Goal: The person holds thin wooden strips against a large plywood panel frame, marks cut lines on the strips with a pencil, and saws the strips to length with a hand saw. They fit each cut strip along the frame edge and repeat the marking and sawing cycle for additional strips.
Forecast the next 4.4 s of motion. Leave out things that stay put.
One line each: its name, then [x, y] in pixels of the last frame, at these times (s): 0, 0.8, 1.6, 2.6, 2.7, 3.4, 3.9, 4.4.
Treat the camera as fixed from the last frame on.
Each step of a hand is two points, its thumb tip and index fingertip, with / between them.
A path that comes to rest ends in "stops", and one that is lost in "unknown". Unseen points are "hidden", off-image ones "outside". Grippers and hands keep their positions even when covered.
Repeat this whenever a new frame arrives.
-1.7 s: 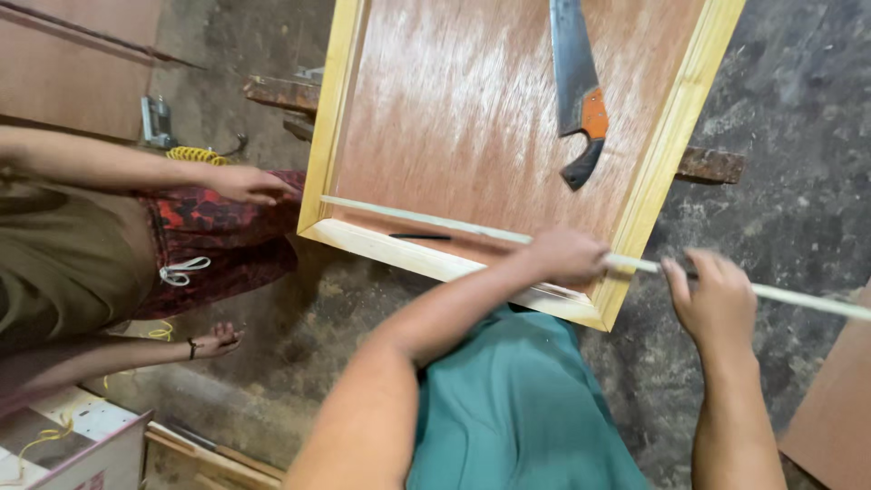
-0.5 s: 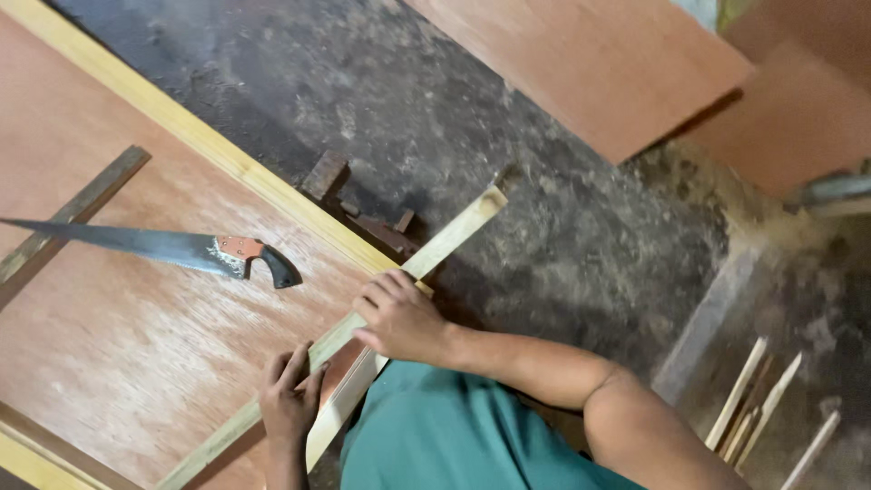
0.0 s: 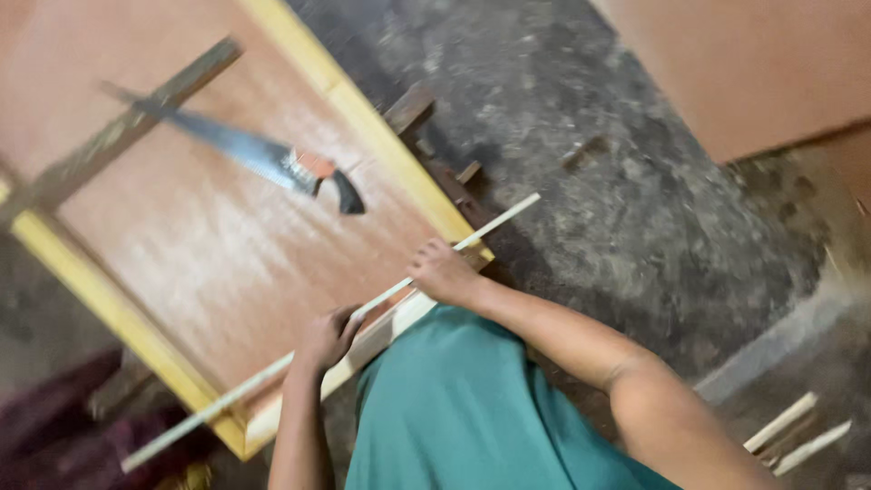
pale thin wooden strip: [338, 325] [298, 404] [299, 424] [305, 430] [303, 432] [318, 416] [298, 419] [310, 423]
black pencil: [303, 369] [303, 369] [303, 369] [303, 369] [303, 369] [292, 381] [268, 372] [189, 439]
left hand: [361, 315]/[361, 306] [263, 432]/[240, 412] outside/[228, 489] outside outside [244, 486]/[230, 489] [241, 474]/[227, 476] [244, 485]/outside
right hand: [411, 285]/[417, 278] [362, 353]/[362, 344] [370, 358]/[373, 345] [381, 358]/[380, 346] [382, 358]/[381, 346] [350, 358]/[343, 352] [323, 350]/[317, 344] [250, 428]/[244, 414]

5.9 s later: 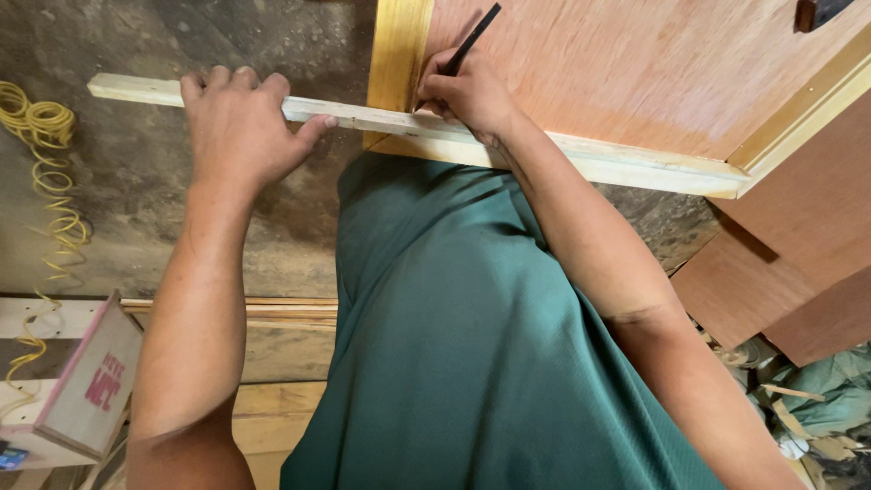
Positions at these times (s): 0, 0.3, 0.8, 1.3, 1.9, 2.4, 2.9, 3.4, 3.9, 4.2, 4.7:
pale thin wooden strip: [412, 125] [412, 126] [410, 126] [409, 124] [393, 97] outside outside [757, 16] [660, 138] [680, 126] [681, 116]
black pencil: [460, 54] [459, 57] [455, 61] [454, 61] [503, 25] stops
hand saw with orange and black handle: [821, 12] [821, 12] [821, 12] [821, 12] [821, 12] [821, 12] outside [837, 23] [727, 297] [711, 272] [702, 201]
left hand: [328, 123]/[276, 106] [329, 124]/[278, 106] [328, 123]/[275, 107] [324, 125]/[274, 103] [310, 107]/[264, 61] [654, 118]/[683, 39] outside [635, 85]/[623, 46] [642, 153]/[653, 129] [667, 141]/[682, 115] [702, 123]/[717, 84]
right hand: [425, 88]/[428, 99] [424, 87]/[427, 97] [422, 88]/[426, 100] [423, 87]/[425, 98] [510, 116]/[511, 97] [702, 91]/[693, 74] outside [741, 143]/[757, 118] [650, 316]/[650, 318] [641, 310]/[638, 314] [670, 285]/[655, 275]

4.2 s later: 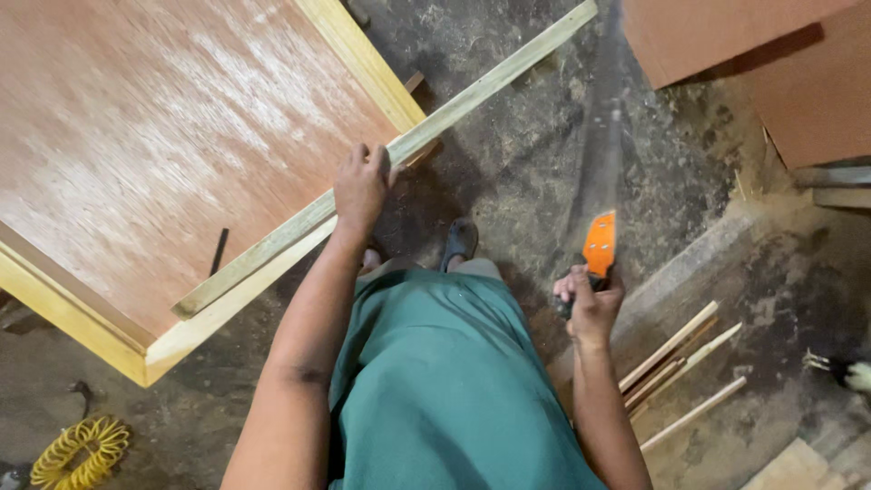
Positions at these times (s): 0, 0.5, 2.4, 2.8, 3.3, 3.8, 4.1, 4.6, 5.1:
pale thin wooden strip: [391, 155] [370, 157] hidden hidden hidden [360, 181] [374, 162] stops
hand saw with orange and black handle: [600, 170] [500, 152] [533, 191] [544, 193] [536, 176] [496, 148] [528, 177] [518, 160] [511, 155]
left hand: [400, 169]/[380, 152] [392, 141]/[354, 126] unknown
right hand: [578, 266]/[582, 272] [563, 224]/[551, 228] [609, 241]/[605, 267] [618, 239]/[616, 269] [616, 226]/[618, 257] [578, 208]/[583, 225] [617, 246]/[610, 252] [608, 228]/[603, 222] [598, 216]/[593, 224]

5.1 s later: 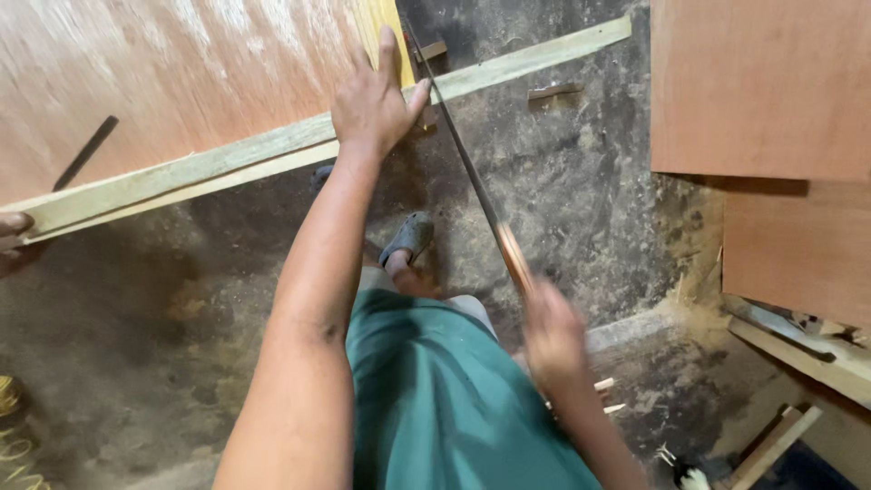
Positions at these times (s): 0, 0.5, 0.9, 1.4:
hand saw with orange and black handle: [476, 184] [483, 166] [487, 205] [479, 176]
left hand: [424, 84]/[381, 28] [426, 79]/[386, 31] [426, 85]/[389, 37] [427, 84]/[391, 43]
right hand: [531, 286]/[525, 290] [542, 265]/[533, 284] [533, 307]/[532, 303] [525, 272]/[522, 270]

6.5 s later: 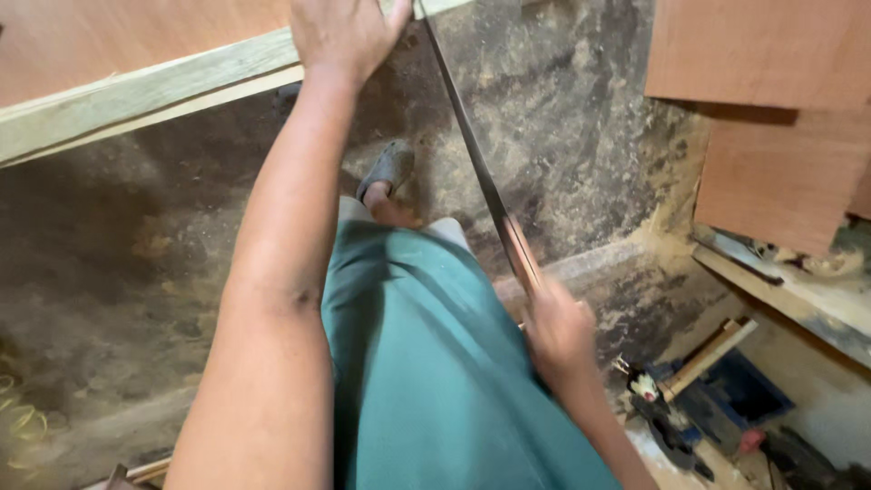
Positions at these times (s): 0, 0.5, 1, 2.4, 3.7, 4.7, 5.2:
pale thin wooden strip: hidden [279, 52] [164, 70] outside hidden hidden hidden
hand saw with orange and black handle: [479, 163] [492, 194] [477, 166] [446, 170] [303, 403] [388, 462] [347, 466]
right hand: [517, 284]/[513, 270] [561, 319]/[542, 316] [511, 226]/[502, 244] [453, 206]/[430, 232] [300, 401]/[296, 390] [390, 459]/[384, 457] [352, 463]/[350, 464]

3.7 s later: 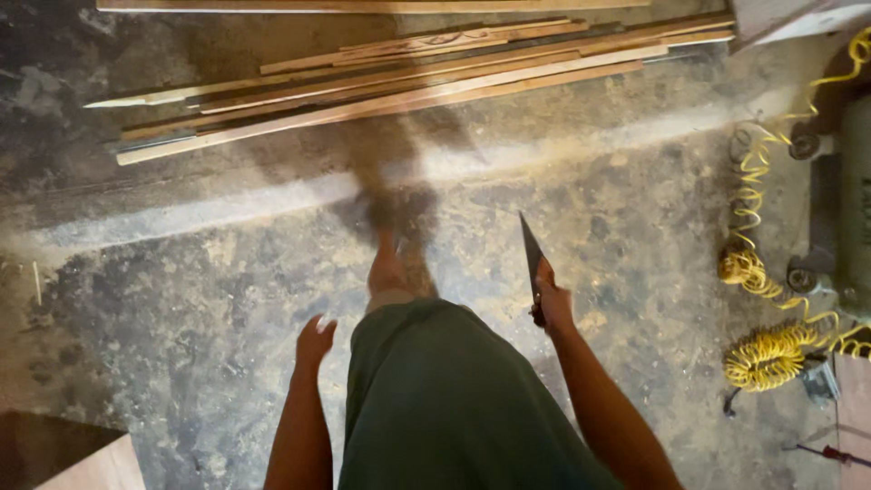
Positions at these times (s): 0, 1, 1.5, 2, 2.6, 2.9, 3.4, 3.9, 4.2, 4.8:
hand saw with orange and black handle: [533, 261] outside outside outside outside outside outside outside outside outside
brown thin wooden strip: [456, 33] [456, 33] [456, 33] [465, 39] [461, 50] [457, 54] [436, 48] [423, 63] [412, 59] [413, 156]
left hand: [346, 306]/[325, 296] [390, 82]/[376, 78] [429, 23]/[422, 8] [442, 36]/[435, 27] [430, 45]/[429, 32] [429, 46]/[425, 40] [421, 31]/[417, 29] [408, 60]/[405, 60] [395, 45]/[394, 46] [417, 155]/[405, 160]
right hand: [535, 269]/[536, 293] [436, 23]/[445, 29] [492, 14]/[495, 14] [490, 16]/[494, 17] [490, 24]/[494, 24] [487, 21]/[490, 23] [486, 26]/[490, 26] outside [475, 12]/[478, 11] [423, 22]/[434, 15]

